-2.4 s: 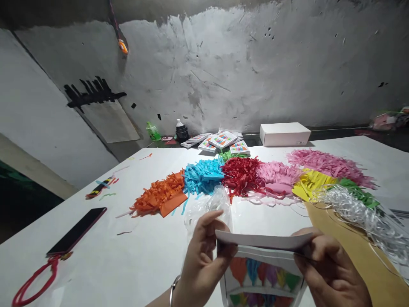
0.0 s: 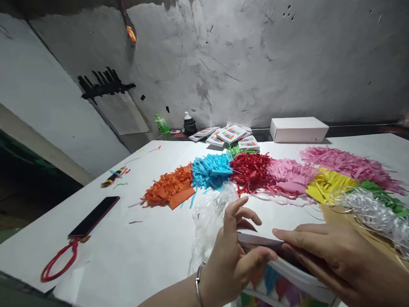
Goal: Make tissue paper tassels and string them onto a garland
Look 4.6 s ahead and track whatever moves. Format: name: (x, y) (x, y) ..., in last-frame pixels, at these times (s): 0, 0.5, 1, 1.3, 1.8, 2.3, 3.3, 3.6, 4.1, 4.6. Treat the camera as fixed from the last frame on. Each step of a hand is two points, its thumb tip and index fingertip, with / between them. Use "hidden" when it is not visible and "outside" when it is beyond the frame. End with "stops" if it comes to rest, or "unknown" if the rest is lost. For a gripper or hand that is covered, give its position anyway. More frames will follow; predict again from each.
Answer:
tassel bunting box: (281, 281) (275, 280) (305, 300) outside outside outside outside outside (283, 301) (273, 246)
left hand: (273, 255)/(248, 201) (269, 246)/(247, 203) (308, 284)/(293, 267) (321, 306)/(305, 288) (318, 295)/(320, 300) (329, 305)/outside (277, 260)/(289, 262) (284, 263)/(294, 266) (288, 248)/(289, 253) (309, 247)/(302, 237)

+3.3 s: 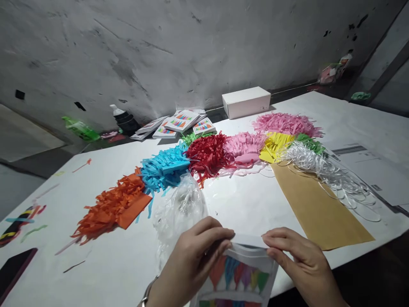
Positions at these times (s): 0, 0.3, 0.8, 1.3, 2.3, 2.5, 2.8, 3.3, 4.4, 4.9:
tassel bunting box: (236, 283) (234, 287) (238, 271) (233, 222) (232, 225) (232, 225) (232, 225) (232, 225) (223, 230) (224, 258)
tan sticker sheet: (313, 203) (313, 203) (313, 203) (313, 203) (337, 197) (329, 196) (322, 197) (316, 199) (291, 203) (291, 203)
left hand: (224, 242)/(235, 237) (230, 241)/(239, 239) (236, 223)/(239, 226) (260, 209)/(256, 202) (311, 245)/(307, 259) (306, 242)/(302, 257) (306, 239)/(300, 258) (297, 235)/(290, 255) (224, 193)/(219, 183) (216, 237)/(216, 224)
right hand: (271, 251)/(265, 247) (256, 243)/(246, 237) (258, 230)/(249, 220) (313, 262)/(318, 241) (306, 251)/(301, 244) (307, 249)/(302, 248) (305, 248)/(303, 253) (310, 251)/(302, 247) (251, 232)/(264, 206) (253, 232)/(256, 234)

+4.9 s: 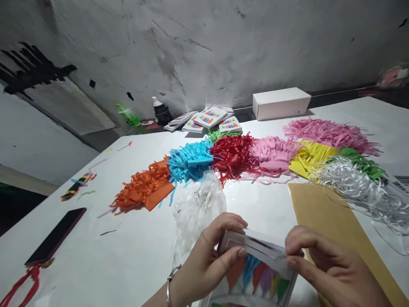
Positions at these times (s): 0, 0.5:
right hand: (289, 259)/(293, 264) (279, 256)/(278, 261)

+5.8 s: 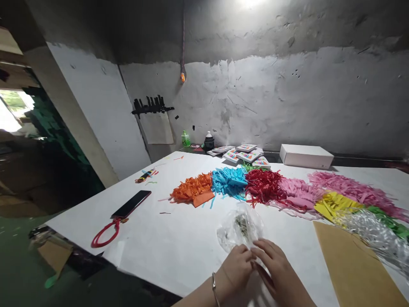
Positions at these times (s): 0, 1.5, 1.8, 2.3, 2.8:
clear plastic bag: (240, 232) (222, 240) (237, 242) (236, 202) (236, 202)
bundle of white ribbons: (377, 237) (377, 237) (377, 237) (377, 237) (380, 265)
left hand: (254, 274)/(258, 275) (278, 285)/(287, 266) (247, 212)/(245, 215) (321, 215)/(323, 208) outside
right hand: (259, 264)/(249, 252) (263, 239)/(252, 230) (256, 216)/(256, 211) (341, 248)/(338, 236) (384, 239)/(383, 234)

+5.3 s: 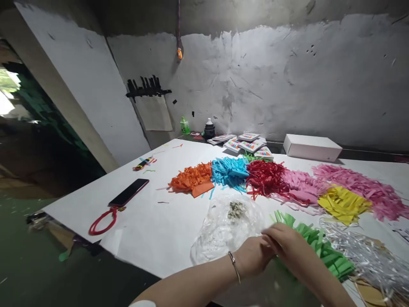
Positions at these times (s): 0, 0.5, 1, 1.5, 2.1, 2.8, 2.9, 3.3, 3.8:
clear plastic bag: (227, 229) (219, 231) (231, 231) stops
stack of green fringed tissue: (310, 247) (304, 246) (308, 247) (314, 255) (316, 259) (307, 254) (307, 254) (309, 251) (312, 253)
left hand: (271, 257)/(276, 257) (273, 255)/(279, 259) (275, 243)/(277, 248) (289, 269)/(278, 244) (285, 264)/(282, 251) (280, 254)/(283, 259) (280, 255)/(284, 259) (282, 254)/(290, 249) (283, 239)/(296, 241)
right hand: (261, 235)/(257, 238) (233, 213)/(234, 206) (313, 279)/(302, 274) (297, 272)/(299, 280) (295, 276)/(287, 265) (298, 254)/(294, 253) (297, 255)/(291, 245) (299, 247)/(293, 240) (307, 239)/(294, 229)

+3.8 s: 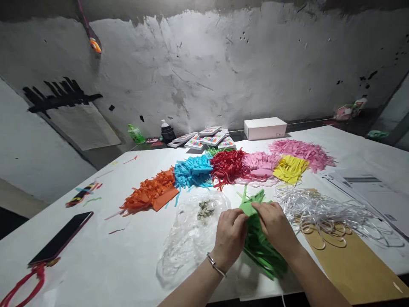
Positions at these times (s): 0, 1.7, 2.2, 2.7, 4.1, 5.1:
stack of green fringed tissue: (257, 226) (248, 136) (315, 152) (319, 176) stops
green fringed tissue sheet: hidden (286, 218) (285, 220) (283, 222) (249, 245) (247, 245)
left hand: (240, 222)/(250, 219) (239, 122)/(236, 125) (315, 140)/(312, 136) (300, 233)/(314, 218) (228, 265)/(235, 243) (231, 269)/(241, 259)
right hand: (260, 214)/(250, 209) (305, 222)/(307, 218) unknown

